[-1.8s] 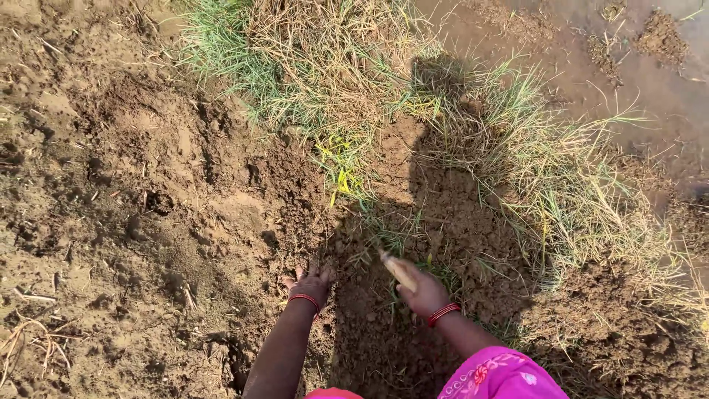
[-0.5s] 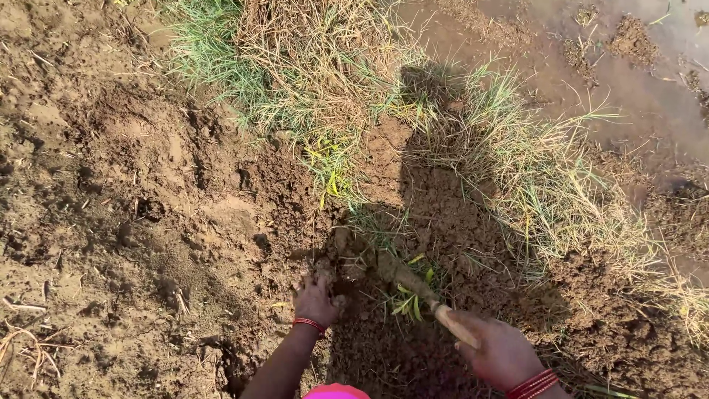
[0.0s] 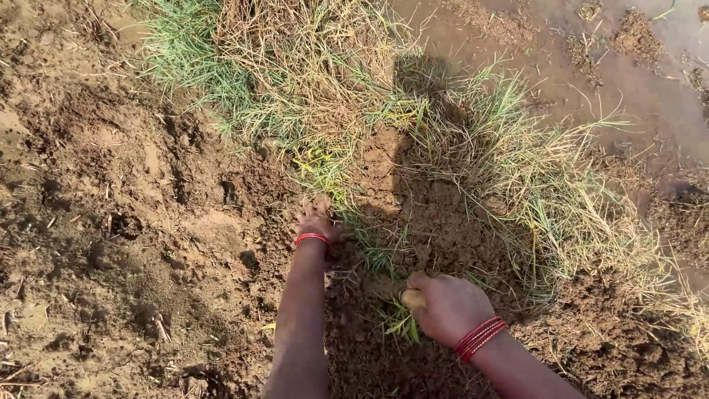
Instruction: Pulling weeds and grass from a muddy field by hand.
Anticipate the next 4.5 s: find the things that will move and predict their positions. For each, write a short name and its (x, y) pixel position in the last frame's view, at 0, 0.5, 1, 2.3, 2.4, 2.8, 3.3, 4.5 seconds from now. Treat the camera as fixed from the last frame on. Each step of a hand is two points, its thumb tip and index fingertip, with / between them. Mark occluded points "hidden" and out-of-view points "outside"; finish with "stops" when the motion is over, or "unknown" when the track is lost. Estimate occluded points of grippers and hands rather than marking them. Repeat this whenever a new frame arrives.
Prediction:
wooden-handled sickle: (408, 296) (410, 306) (392, 288) (434, 338) (425, 337) (432, 356) (439, 353) (443, 357)
clump of mud: hidden hidden hidden (366, 247) (393, 245) (470, 230) (465, 227) (524, 230)
left hand: (342, 233)/(320, 197) (336, 264)/(329, 233) (337, 257)/(328, 226) (362, 266)/(356, 233) (392, 263)/(392, 224) (474, 270)/(481, 233) (459, 248)/(449, 217) (519, 243)/(514, 215)
right hand: (411, 301)/(416, 290) (427, 331)/(426, 293) (410, 327)/(410, 301) (445, 360)/(440, 339) (434, 356)/(430, 337) (436, 365)/(426, 332) (447, 372)/(432, 343) (445, 369)/(444, 351)

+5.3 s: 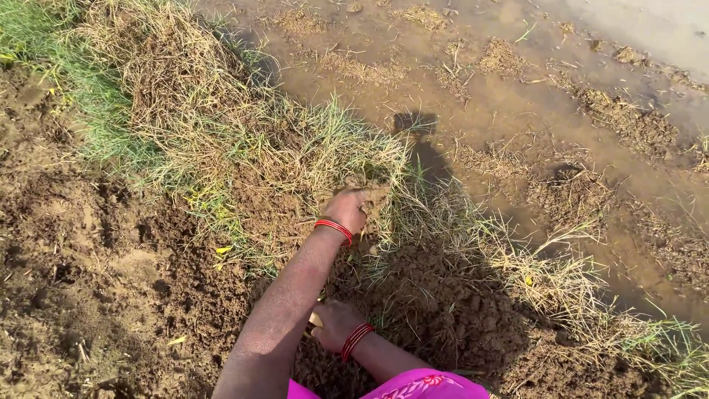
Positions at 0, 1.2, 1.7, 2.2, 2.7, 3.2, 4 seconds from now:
wooden-handled sickle: (314, 318) (311, 312) (317, 315) (318, 315) (322, 316) (312, 305) (299, 295)
clump of mud: (371, 201) (362, 172) (364, 156) hidden hidden hidden hidden
left hand: (360, 223)/(371, 200) (357, 191)/(369, 168) (367, 185)/(362, 158) (366, 203)/(354, 159) (395, 197)/(375, 172) (235, 188)/(225, 170) (223, 273)/(205, 257)
right hand: (316, 332)/(318, 317) (319, 330)/(312, 304) (318, 329)/(314, 309) (318, 328)/(318, 310) (320, 325)/(318, 311) (331, 333)/(327, 301) (313, 323)/(312, 300)

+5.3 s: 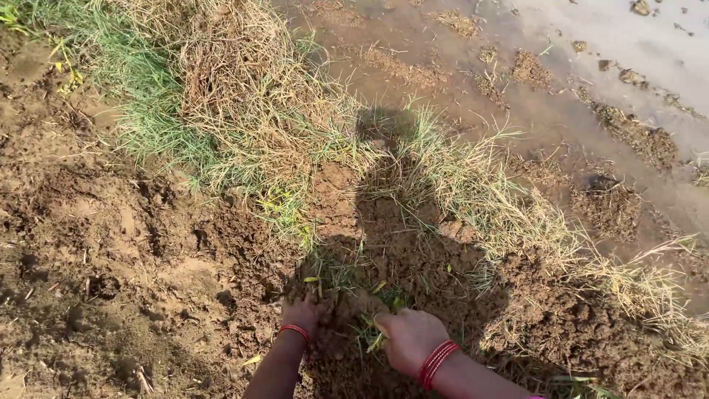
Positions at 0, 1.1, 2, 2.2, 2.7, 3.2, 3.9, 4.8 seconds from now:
wooden-handled sickle: (377, 318) (382, 307) (380, 311) (380, 317) (374, 307) (379, 297) (371, 300) (380, 299)
clump of mud with weeds: hidden hidden hidden hidden hidden hidden (290, 267) (322, 200)
left hand: (316, 335)/(324, 307) (387, 206)/(384, 194) (388, 205)/(394, 190) (314, 245)/(306, 236) (294, 293)/(281, 275) (270, 239)/(263, 206) (298, 293)/(293, 271) (333, 199)/(322, 193)
right hand: (392, 342)/(382, 326) (390, 335)/(385, 316) (393, 336)/(386, 324) (385, 330)/(378, 318) (377, 317)/(382, 310) (383, 313)/(388, 307) (374, 311)/(376, 298) (383, 308)/(385, 306)

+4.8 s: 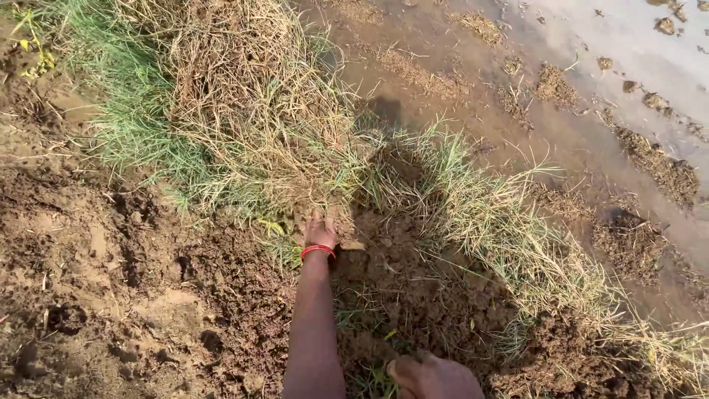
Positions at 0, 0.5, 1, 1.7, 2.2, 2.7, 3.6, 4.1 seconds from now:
wooden-handled sickle: (391, 365) (388, 366) (384, 368) (389, 359) (393, 366) (392, 360) (395, 358) (395, 381)
clump of mud: hidden hidden hidden hidden (301, 301) (301, 213) hidden hidden
left hand: (331, 217)/(319, 208) (309, 209)/(291, 208) (311, 332)/(286, 307) (309, 310)/(300, 274) (311, 346)/(316, 314) (314, 225)/(281, 215) (347, 186)/(332, 179) (285, 357)/(268, 332)
right hand: (396, 380)/(396, 373) (394, 382)/(400, 378) (394, 382)/(401, 376) (396, 369)/(404, 363) (405, 385)/(406, 371) (403, 383)/(402, 368) (399, 367)/(396, 355) (405, 398)/(406, 387)

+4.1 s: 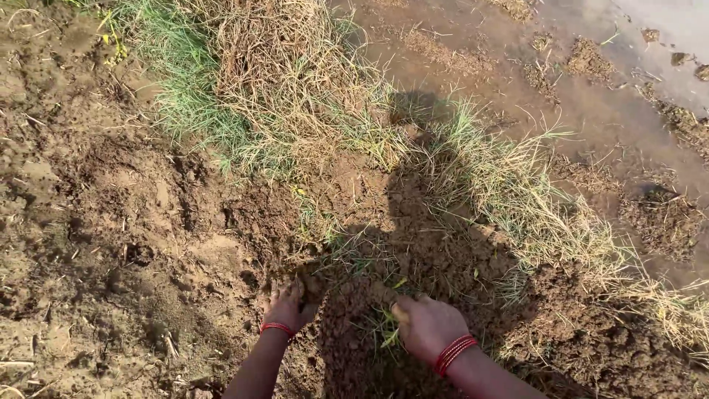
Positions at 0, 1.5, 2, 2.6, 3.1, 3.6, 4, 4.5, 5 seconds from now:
wooden-handled sickle: (394, 307) (395, 303) (393, 291) (399, 301) (397, 312) (393, 305) (393, 306) (397, 311) (400, 312)
clump of mud: hidden (328, 243) (385, 157) hidden hidden hidden hidden hidden hidden
clump of mud: hidden hidden hidden hidden hidden hidden hidden (346, 282) (369, 228)
left hand: (310, 303)/(296, 283) (341, 254)/(319, 244) (408, 165)/(390, 157) (377, 147)/(366, 147) (317, 349)/(313, 317) (342, 302)/(340, 268) (365, 333)/(358, 299) (339, 316)/(357, 283) (369, 240)/(347, 213)
right hand: (402, 320)/(404, 314) (403, 315)/(405, 308) (398, 306)/(396, 294) (401, 304)/(405, 305) (405, 324)/(405, 316) (402, 316)/(408, 317) (402, 321)/(408, 316) (406, 325)/(410, 316) (407, 326)/(409, 319)

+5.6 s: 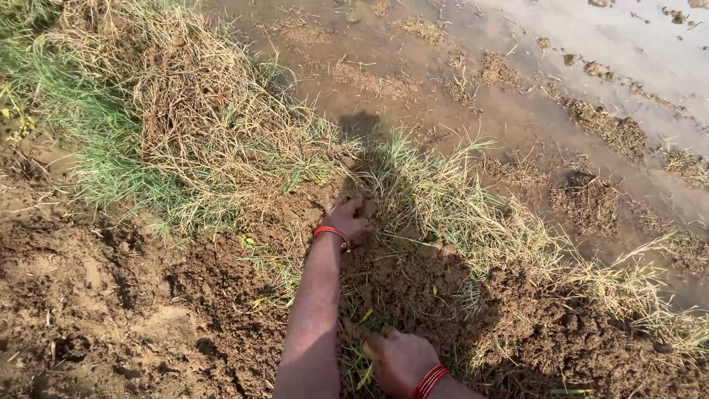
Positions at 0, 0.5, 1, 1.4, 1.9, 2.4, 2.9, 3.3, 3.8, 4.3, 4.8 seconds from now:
wooden-handled sickle: (364, 342) (365, 349) (363, 336) (365, 330) (358, 334) (355, 325) (357, 335) (364, 338) (363, 330) (366, 337) (382, 367)
clump of mud: hidden hidden hidden hidden hidden hidden hidden (285, 300) (284, 182) (310, 171) hidden
left hand: (365, 212)/(355, 195) (282, 247)/(276, 238) (287, 280)/(259, 253) (263, 250)/(244, 227) (302, 318)/(288, 294) (268, 253)/(248, 244) (312, 335)/(297, 303) (300, 318)/(289, 302) (298, 178)/(267, 187) (312, 173)/(303, 168) (268, 381)/(236, 362)
right hand: (374, 359)/(371, 345) (376, 366)/(373, 351) (377, 351)/(379, 342) (382, 356)/(384, 335) (376, 352)/(379, 334) (374, 346)/(374, 325) (372, 349)/(376, 338) (378, 351)/(382, 341) (374, 339)/(380, 335) (379, 349)/(382, 338) outside/(396, 372)

